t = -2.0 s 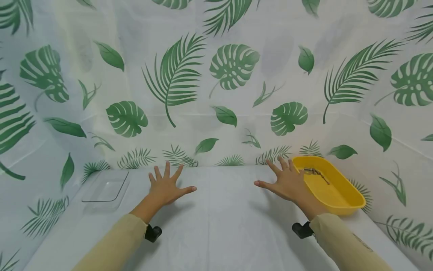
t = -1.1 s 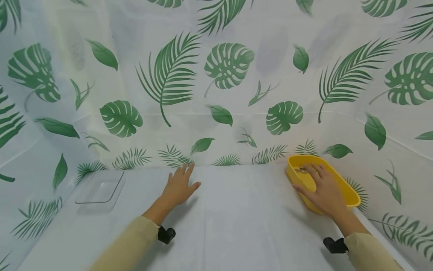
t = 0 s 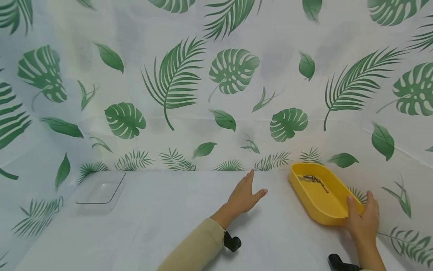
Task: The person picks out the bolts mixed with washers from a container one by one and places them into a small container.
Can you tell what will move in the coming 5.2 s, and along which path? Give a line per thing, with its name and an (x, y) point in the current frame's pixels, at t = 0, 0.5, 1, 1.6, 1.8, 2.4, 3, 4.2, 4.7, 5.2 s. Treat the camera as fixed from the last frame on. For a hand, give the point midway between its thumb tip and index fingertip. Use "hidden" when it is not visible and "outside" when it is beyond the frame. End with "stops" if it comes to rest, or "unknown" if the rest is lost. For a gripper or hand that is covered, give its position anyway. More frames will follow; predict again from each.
yellow plastic tray: (323, 194) (323, 194) (326, 194) (321, 194) (316, 194) (296, 194) (279, 193) (235, 192) (219, 193) (216, 191)
small metal bolt: (325, 189) (325, 189) (326, 189) (323, 189) (319, 189) (299, 189) (285, 188) (245, 187) (230, 188) (224, 185)
left hand: (266, 178) (295, 188) (318, 195) (314, 197) (310, 198) (286, 196) (267, 193) (220, 193) (205, 194) (201, 190)
right hand: (365, 193) (380, 203) (371, 204) (362, 201) (360, 201) (331, 196) (312, 194) (268, 193) (252, 193) (246, 193)

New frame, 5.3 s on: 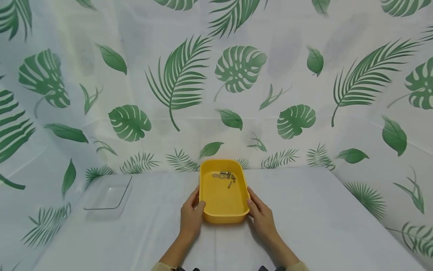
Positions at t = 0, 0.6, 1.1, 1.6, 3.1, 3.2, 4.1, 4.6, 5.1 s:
left hand: (208, 191) (208, 190) (202, 191) (215, 179) (237, 184) (237, 186) (236, 188) stops

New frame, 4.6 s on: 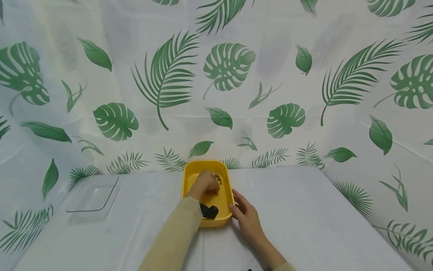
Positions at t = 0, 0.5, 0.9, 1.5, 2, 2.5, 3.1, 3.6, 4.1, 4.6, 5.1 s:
small metal bolt: hidden hidden (219, 183) (221, 182) (218, 180) (212, 182) (192, 187) (152, 180) (115, 174) (102, 182) (103, 190)
left hand: (225, 189) (227, 190) (228, 187) (229, 183) (227, 183) (220, 186) (201, 187) (162, 179) (127, 172) (113, 182) (112, 189)

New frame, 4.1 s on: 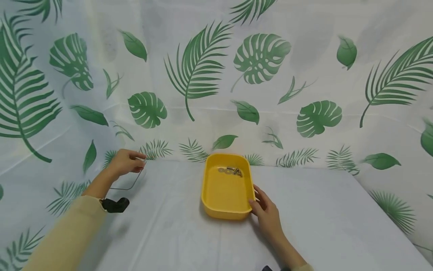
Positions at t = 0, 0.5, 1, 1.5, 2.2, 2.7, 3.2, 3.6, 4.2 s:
small metal bolt: (144, 160) (132, 167) (132, 174) (136, 175) (136, 178) (138, 178) (141, 178) stops
left hand: (154, 160) (141, 167) (140, 174) (143, 175) (143, 179) (150, 166) (187, 157) (219, 159) (244, 166)

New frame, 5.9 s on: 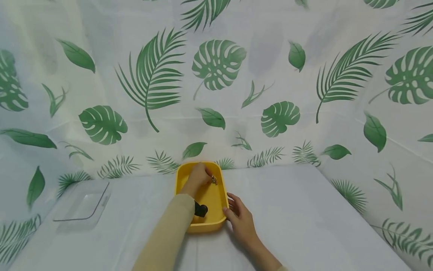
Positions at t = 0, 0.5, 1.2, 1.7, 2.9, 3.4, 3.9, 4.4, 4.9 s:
silver metal bolt: hidden hidden (214, 179) (212, 178) (160, 177) (129, 175) (95, 182) (92, 192) (96, 196)
left hand: (218, 178) (219, 177) (222, 180) (221, 178) (173, 176) (144, 174) (111, 180) (106, 192) (107, 196)

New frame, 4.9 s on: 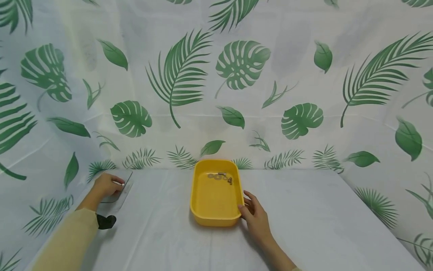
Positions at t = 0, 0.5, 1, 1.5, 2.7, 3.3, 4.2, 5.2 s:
left hand: (130, 186) (131, 187) (131, 187) (133, 176) (227, 168) (234, 171) (238, 180) (239, 180)

